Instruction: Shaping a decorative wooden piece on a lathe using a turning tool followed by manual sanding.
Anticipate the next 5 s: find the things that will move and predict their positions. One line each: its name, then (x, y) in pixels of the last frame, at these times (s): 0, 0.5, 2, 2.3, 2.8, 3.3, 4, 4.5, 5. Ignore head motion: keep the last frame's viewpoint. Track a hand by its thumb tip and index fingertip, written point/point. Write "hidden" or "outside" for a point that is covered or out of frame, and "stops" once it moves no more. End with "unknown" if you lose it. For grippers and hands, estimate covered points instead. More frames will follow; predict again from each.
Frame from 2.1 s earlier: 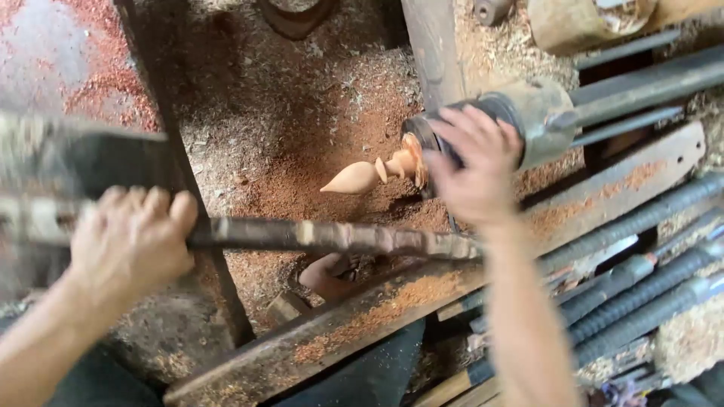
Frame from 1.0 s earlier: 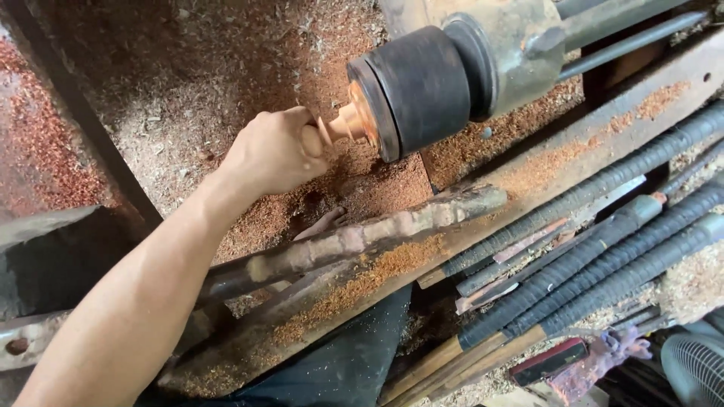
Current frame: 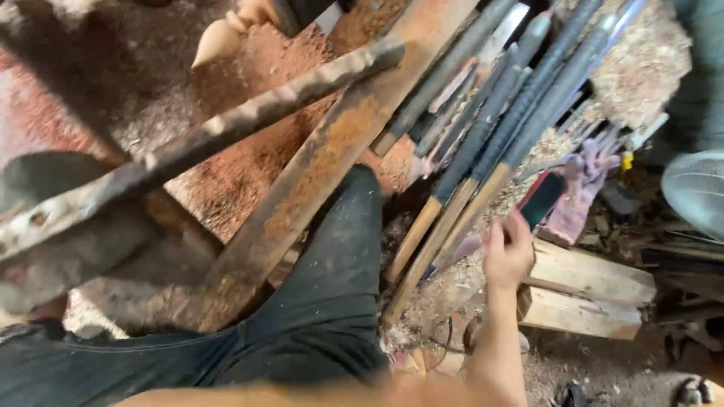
flat dark steel chisel: hidden (458, 124) (296, 82) (288, 83) (273, 98) (263, 104) stops
left hand: outside/(494, 369) (288, 269)/(332, 210) (262, 46)/(272, 48) (259, 45)/(268, 48) (251, 43)/(258, 51) (246, 41)/(249, 55) stops
right hand: (497, 223)/(510, 211) (438, 152)/(468, 120) (326, 125)/(325, 100) (316, 131)/(317, 102) (286, 152)/(298, 121) (269, 143)/(284, 119) stops

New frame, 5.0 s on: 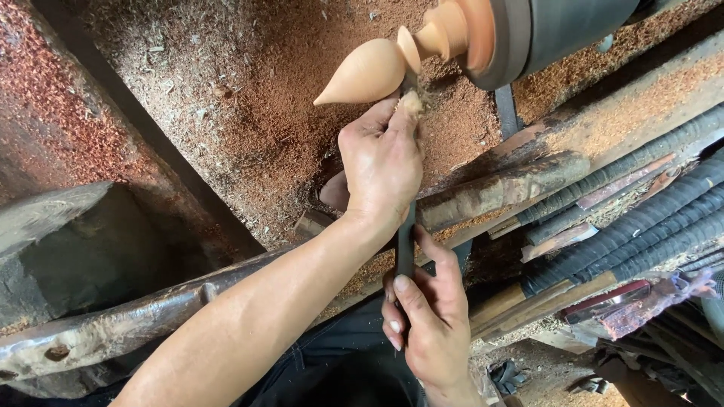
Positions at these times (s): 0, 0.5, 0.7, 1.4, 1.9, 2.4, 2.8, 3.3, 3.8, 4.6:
flat dark steel chisel: (407, 217) (421, 205) (429, 200) (461, 176) (462, 174) (449, 182) (432, 192) (424, 200) (422, 209) (697, 246)
left hand: (413, 90)/(415, 135) (416, 97)/(421, 121) (423, 98)/(430, 122) (431, 101)/(445, 104) (430, 98)/(442, 102) (426, 96)/(439, 101) (425, 93)/(435, 106) (424, 90)/(429, 130) (424, 92)/(428, 131) (357, 60)/(343, 34)
right hand: (401, 278)/(415, 233) (416, 278)/(432, 232) (425, 277)/(439, 234) (483, 251)/(494, 218) (483, 249)/(493, 216) (462, 269)/(472, 226) (434, 277)/(447, 230) (428, 280)/(434, 233) (425, 283)/(431, 236) (632, 282)/(654, 269)

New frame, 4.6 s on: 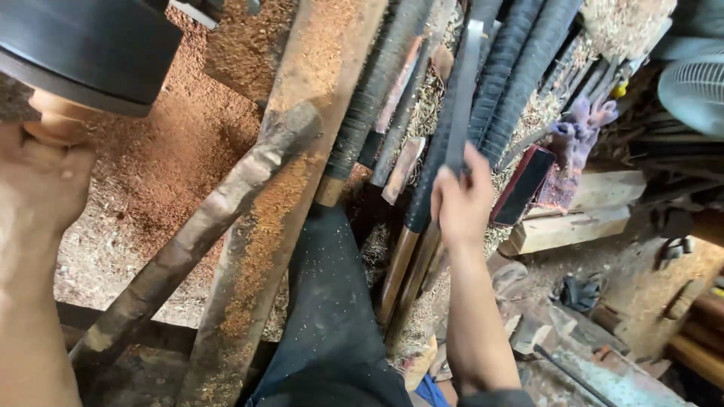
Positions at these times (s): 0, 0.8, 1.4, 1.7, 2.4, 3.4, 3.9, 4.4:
pointed flat steel chisel: hidden hidden (393, 117) (412, 214) (183, 219) (149, 200) (149, 200) (158, 190)
left hand: (75, 149)/(46, 139) (78, 143)/(24, 117) (45, 157)/(11, 117) (103, 307)/(16, 232) (100, 177)/(107, 181) (76, 155)/(87, 153) (77, 153)/(85, 156) (81, 151)/(93, 153)
right hand: (439, 169)/(453, 145) (370, 157)/(380, 138) (370, 152)/(380, 153) (412, 249)/(400, 228) (261, 261)/(250, 205) (221, 254)/(210, 215) (221, 252)/(214, 213) (235, 238)/(221, 199)

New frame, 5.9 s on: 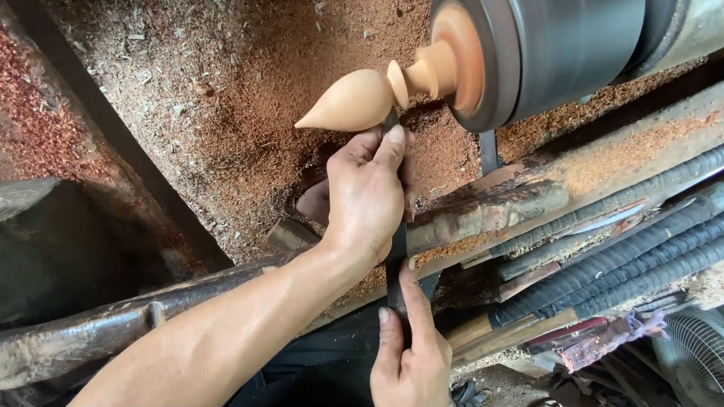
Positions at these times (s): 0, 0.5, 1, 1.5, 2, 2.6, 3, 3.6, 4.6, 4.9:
pointed flat steel chisel: (398, 232) (399, 230) (432, 205) (429, 203) (410, 227) (407, 226) (406, 225) (407, 225) (428, 209) (424, 206)
right hand: (388, 313)/(410, 266) (388, 312)/(409, 268) (458, 289)/(464, 244) (455, 283)/(462, 244) (416, 312)/(431, 269) (409, 306)/(423, 266) (409, 304)/(422, 264) (409, 303)/(424, 260) (456, 289)/(458, 246) (449, 288)/(455, 247)

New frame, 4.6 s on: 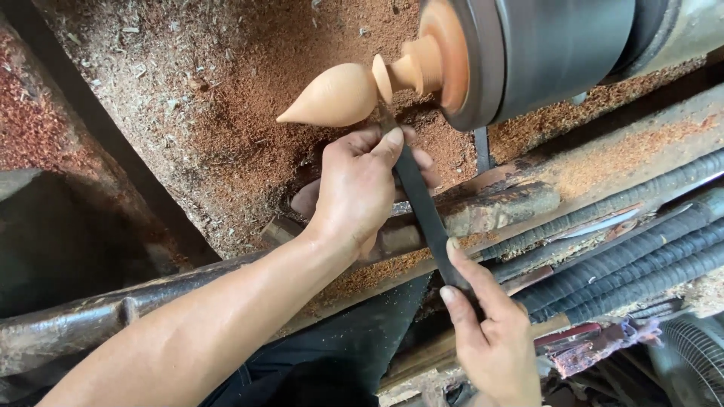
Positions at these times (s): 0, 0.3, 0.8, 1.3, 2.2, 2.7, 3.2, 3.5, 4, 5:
pointed flat steel chisel: (424, 209) (420, 206) (415, 213) (411, 214) (573, 261) (573, 261) (573, 261) hidden hidden hidden
black-handled turning tool: hidden hidden hidden hidden (639, 265) (627, 244) (628, 300) (538, 291) (445, 208) (441, 189)
left hand: (397, 130)/(415, 138) (395, 127)/(414, 136) (398, 130)/(415, 144) (396, 131)/(412, 142) (363, 109)/(355, 48) unknown
right hand: (449, 292)/(452, 248) (442, 290)/(449, 249) (433, 298)/(442, 252) (427, 299)/(438, 256) (582, 280)/(592, 263) (570, 266)/(580, 263) (622, 301)/(622, 286) (544, 355)/(547, 332) (487, 275)/(475, 225) (482, 268)/(477, 238)

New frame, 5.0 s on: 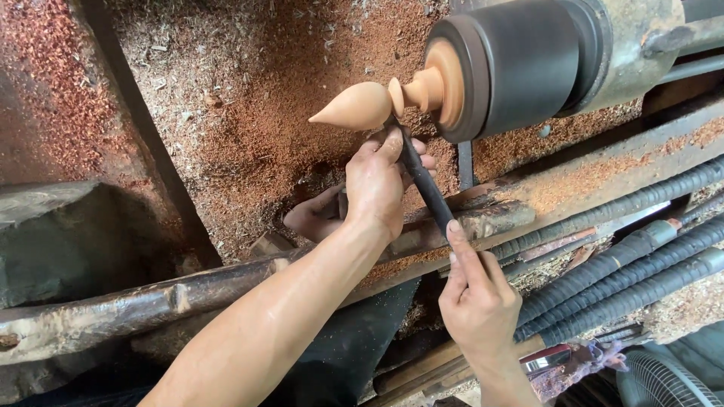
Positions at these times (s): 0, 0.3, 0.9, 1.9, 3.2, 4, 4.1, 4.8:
black-handled turning tool: (428, 188) (425, 188) (429, 193) (432, 192) (427, 208) (385, 225) (386, 228) (383, 240)
left hand: (394, 132)/(403, 141) (396, 132)/(405, 138) (390, 134)/(396, 146) (396, 135)/(404, 144) (385, 144)/(393, 154) (375, 143)/(384, 157) (374, 143)/(381, 158) (361, 143)/(369, 158)
right hand: (459, 257)/(455, 228) (466, 267)/(451, 233) (459, 256)/(457, 227) (457, 258)/(454, 232) (457, 265)/(452, 228) (390, 296)/(395, 259) (390, 295)/(396, 259) (383, 292)/(397, 255)

